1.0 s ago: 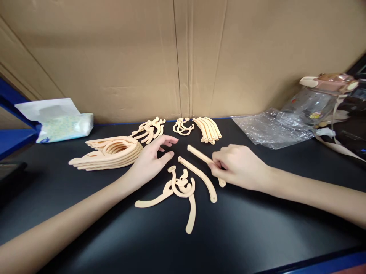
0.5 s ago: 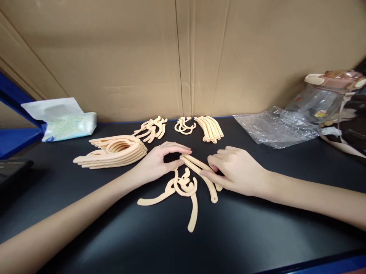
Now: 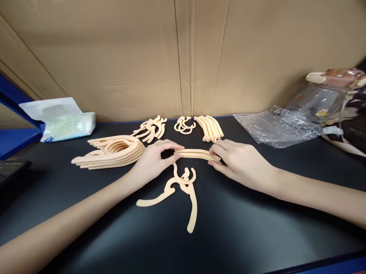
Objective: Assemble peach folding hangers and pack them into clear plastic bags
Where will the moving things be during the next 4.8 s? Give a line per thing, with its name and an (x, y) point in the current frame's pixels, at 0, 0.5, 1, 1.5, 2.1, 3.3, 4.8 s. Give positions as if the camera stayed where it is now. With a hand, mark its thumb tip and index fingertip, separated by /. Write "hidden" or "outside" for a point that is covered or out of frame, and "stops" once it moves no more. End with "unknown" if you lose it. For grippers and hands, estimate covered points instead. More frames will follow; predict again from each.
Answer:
peach hanger arm bar: (197, 155) (199, 154) (197, 154) (197, 154) (197, 154) (197, 154) (185, 164)
peach hanger hook: (184, 183) (184, 183) (185, 184) (189, 180) (215, 154) (197, 163) hidden
peach notched hanger extension: (161, 197) (161, 197) (161, 197) (161, 197) (161, 197) (161, 197) (155, 206)
left hand: (182, 153)/(185, 151) (184, 153)/(186, 151) (171, 159)/(178, 160) (177, 165)/(178, 172) (205, 177)/(200, 174) (178, 159)/(180, 159) (173, 160)/(181, 160)
right hand: (212, 160)/(215, 159) (211, 153)/(215, 154) (209, 161)/(212, 158) (208, 173)/(212, 173) (204, 186)/(193, 164) (206, 185)/(204, 186) (210, 154)/(207, 151)

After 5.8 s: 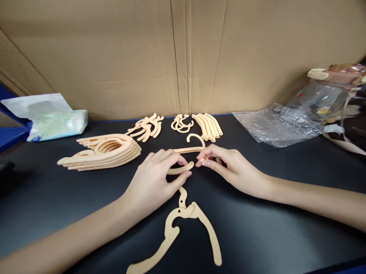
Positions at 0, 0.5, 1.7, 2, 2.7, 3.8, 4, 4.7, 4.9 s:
peach hanger arm bar: (193, 149) (193, 149) (193, 149) (193, 149) (202, 149) (198, 174) (197, 201) (211, 170) (210, 171)
peach hanger arm bar: (173, 171) (182, 175) (187, 176) (193, 177) (170, 171) (163, 170) (165, 172) (167, 172) (168, 174)
peach hanger hook: (199, 137) (193, 145) (202, 147) (205, 148) (195, 136) (189, 135) (193, 136) (200, 139) (204, 142)
left hand: (188, 171)/(186, 167) (188, 175)/(189, 178) (192, 179)/(194, 180) (192, 179)/(194, 182) (180, 168)/(184, 159) (176, 165)/(179, 163) (178, 167)/(182, 167) (187, 166)/(189, 174) (190, 166)/(194, 175)
right hand: (203, 161)/(199, 162) (203, 169)/(202, 171) (201, 178)/(205, 173) (202, 178)/(207, 176) (214, 153)/(215, 154) (205, 199)/(201, 200) (203, 199)/(199, 197) (202, 176)/(201, 171) (202, 176)/(197, 169)

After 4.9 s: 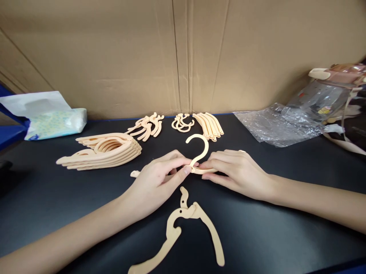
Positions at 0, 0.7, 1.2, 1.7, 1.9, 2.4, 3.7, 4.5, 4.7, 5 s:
peach hanger arm bar: (212, 170) (205, 172) (205, 173) (206, 171) (207, 172) (207, 175) (220, 161) (226, 173) (224, 173) (223, 176)
peach hanger arm bar: (170, 174) (165, 173) (165, 171) (169, 171) (171, 170) (175, 170) (176, 173) (191, 173) (193, 176) (195, 181)
peach hanger hook: (206, 142) (206, 146) (206, 146) (205, 146) (203, 145) (200, 143) (196, 137) (197, 151) (200, 154) (202, 156)
left hand: (192, 166)/(196, 175) (195, 171)/(198, 175) (197, 172)/(201, 173) (196, 175)/(198, 176) (196, 177)/(198, 178) (197, 174)/(197, 173) (188, 174)/(193, 164) (184, 173)/(199, 170) (185, 174)/(199, 172) (189, 179)/(202, 179)
right hand: (203, 176)/(198, 169) (204, 174)/(201, 170) (204, 174)/(202, 172) (203, 173)/(205, 171) (203, 174)/(208, 173) (204, 178)/(207, 174) (208, 161)/(218, 164) (211, 171)/(215, 172) (214, 175)/(213, 175) (212, 177)/(213, 179)

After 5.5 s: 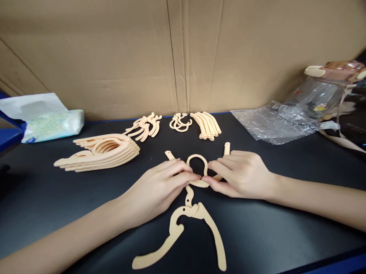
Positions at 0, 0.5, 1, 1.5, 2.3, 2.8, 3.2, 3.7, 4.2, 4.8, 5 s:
peach hanger arm bar: (226, 155) (205, 161) (199, 150) (201, 149) (203, 150) (206, 151) (204, 152) (203, 151) (207, 146) stops
peach hanger arm bar: (193, 183) (195, 190) (187, 158) (199, 174) (200, 179) (201, 182) (200, 185) (198, 189) stops
peach hanger hook: (201, 157) (197, 161) (194, 153) (198, 161) (200, 163) (202, 164) (199, 164) (197, 165) (198, 154) (200, 150) (200, 150)
peach notched hanger extension: (172, 239) (172, 239) (172, 239) (172, 239) (183, 233) (167, 181) (171, 182) (168, 188) (167, 190) stops
left hand: (187, 181)/(201, 181) (189, 188)/(202, 190) (183, 180)/(202, 175) (187, 196)/(204, 201) (185, 237)/(190, 223) (166, 175)/(176, 176) (174, 184)/(167, 191) (183, 204)/(164, 196) (179, 196)/(164, 199) stops
right hand: (203, 177)/(217, 175) (203, 185)/(212, 177) (208, 173)/(202, 170) (215, 164)/(212, 172) (202, 186)/(201, 178) (204, 185)/(203, 182) (205, 190)/(204, 186) (205, 194)/(202, 187) (205, 191)/(197, 183) stops

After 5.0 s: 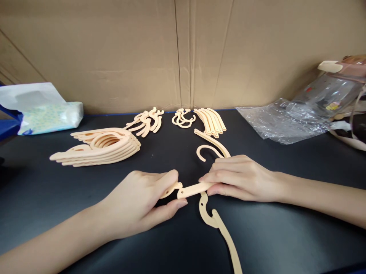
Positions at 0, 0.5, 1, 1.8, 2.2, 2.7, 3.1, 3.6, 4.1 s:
peach hanger arm bar: (215, 142) (234, 134) (257, 161) (258, 162) (256, 158) (254, 156) (252, 153) (228, 162) (228, 158)
peach hanger arm bar: (201, 186) (201, 188) (201, 189) (203, 189) (202, 192) (198, 185) (196, 184) (183, 178) (179, 170)
peach hanger hook: (205, 147) (220, 136) (221, 139) (221, 141) (218, 145) (217, 146) (217, 143) (210, 140) (208, 139)
peach notched hanger extension: (169, 191) (170, 194) (172, 196) (172, 199) (169, 203) (183, 164) (185, 167) (180, 168) (181, 165)
left hand: (182, 198)/(165, 201) (181, 197)/(169, 204) (181, 196)/(167, 203) (179, 196)/(167, 204) (176, 198)/(166, 208) (165, 177)/(182, 183) (170, 174)/(181, 181) (167, 179)/(180, 169) (174, 176)/(183, 164)
right hand: (211, 193)/(203, 184) (210, 193)/(202, 186) (212, 196)/(203, 189) (211, 194)/(204, 189) (209, 198)/(206, 187) (210, 191)/(207, 187) (208, 187)/(203, 175) (210, 171)/(208, 167) (211, 156)/(211, 160)

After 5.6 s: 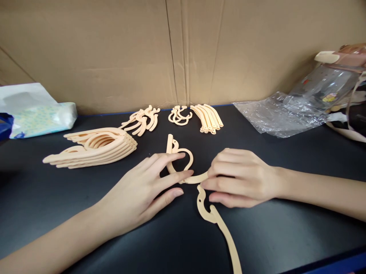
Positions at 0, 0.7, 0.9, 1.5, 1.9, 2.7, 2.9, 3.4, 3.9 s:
peach hanger arm bar: (202, 177) (186, 181) (186, 182) (200, 180) (204, 183) (208, 184) (208, 185) (208, 186) (209, 188)
peach hanger arm bar: (170, 164) (161, 150) (162, 150) (156, 153) (156, 152) (157, 150) (158, 149) (160, 149) (161, 149)
peach hanger hook: (190, 153) (176, 158) (176, 160) (171, 157) (179, 157) (180, 154) (180, 154) (182, 155) (184, 155)
peach notched hanger extension: (174, 151) (171, 148) (171, 149) (168, 150) (166, 145) (168, 143) (168, 143) (171, 142) (172, 143)
peach notched hanger extension: (222, 226) (235, 214) (230, 204) (233, 167) (238, 174) (237, 176) (238, 178) (238, 185) (239, 188)
left hand: (177, 185)/(191, 172) (168, 170)/(162, 169) (171, 175)/(167, 171) (199, 181)/(202, 182) (201, 187)/(211, 186) (204, 187)/(209, 190) (205, 186)/(208, 190) (205, 186)/(208, 191) (207, 189)/(213, 187)
right hand: (209, 197)/(206, 188) (215, 238)/(231, 208) (214, 218)/(228, 196) (227, 177)/(233, 177) (223, 181)/(222, 186) (226, 184)/(226, 190) (226, 185)/(230, 192) (228, 190)/(225, 192) (229, 191)/(235, 198)

